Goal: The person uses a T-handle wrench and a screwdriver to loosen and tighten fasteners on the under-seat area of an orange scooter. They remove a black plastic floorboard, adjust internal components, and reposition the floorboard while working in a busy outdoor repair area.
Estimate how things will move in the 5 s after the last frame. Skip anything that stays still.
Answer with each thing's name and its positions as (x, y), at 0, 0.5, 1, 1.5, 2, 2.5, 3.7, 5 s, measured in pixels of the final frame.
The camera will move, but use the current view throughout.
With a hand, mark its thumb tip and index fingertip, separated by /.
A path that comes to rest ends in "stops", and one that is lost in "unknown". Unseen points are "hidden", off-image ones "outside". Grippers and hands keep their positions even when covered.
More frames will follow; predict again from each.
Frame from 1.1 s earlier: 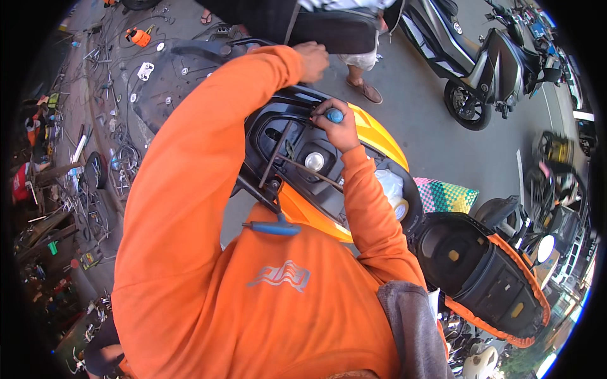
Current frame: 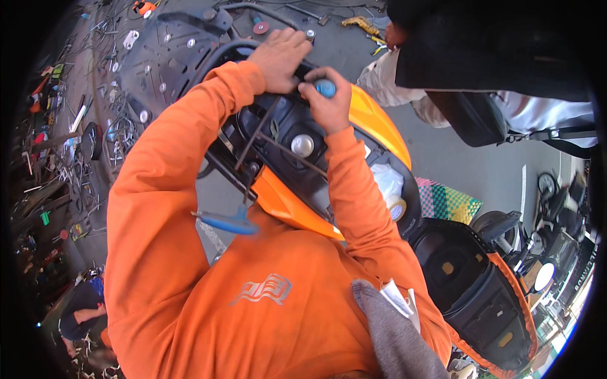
blue-handled screwdriver: (325, 88) (320, 80) (382, 77) (361, 94) (357, 92) (357, 93) (340, 255) (189, 207)
left hand: (301, 69)/(310, 48) (305, 58)/(303, 46) (297, 59)/(301, 49) (293, 60)/(298, 51) (294, 60)/(300, 50) (295, 61)/(299, 51) (316, 67)/(324, 51) (181, 210)/(195, 200)
right hand: (300, 87)/(306, 82) (296, 86)/(297, 81) (362, 90)/(363, 72) (342, 92)/(352, 82) (338, 89)/(356, 93) (338, 87)/(357, 98) (324, 247)/(336, 249) (162, 209)/(181, 195)

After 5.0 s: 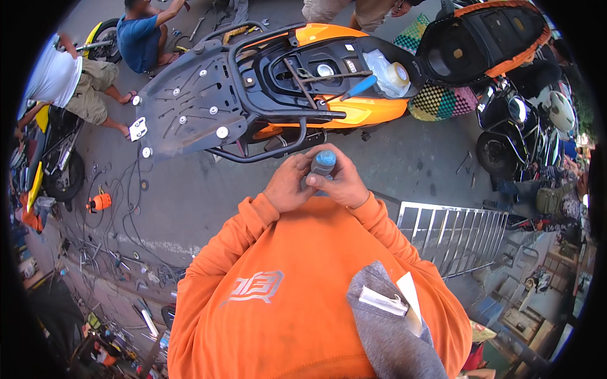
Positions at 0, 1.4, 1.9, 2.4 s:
blue-handled screwdriver: (323, 163) hidden hidden (234, 206)
left hand: (318, 187)/(319, 162) (240, 230)/(239, 240) (230, 206)/(229, 214) (243, 210)/(243, 218)
right hand: (312, 179)/(311, 156) (344, 100)/(357, 82) (365, 110)/(350, 89) (356, 93)/(340, 85)

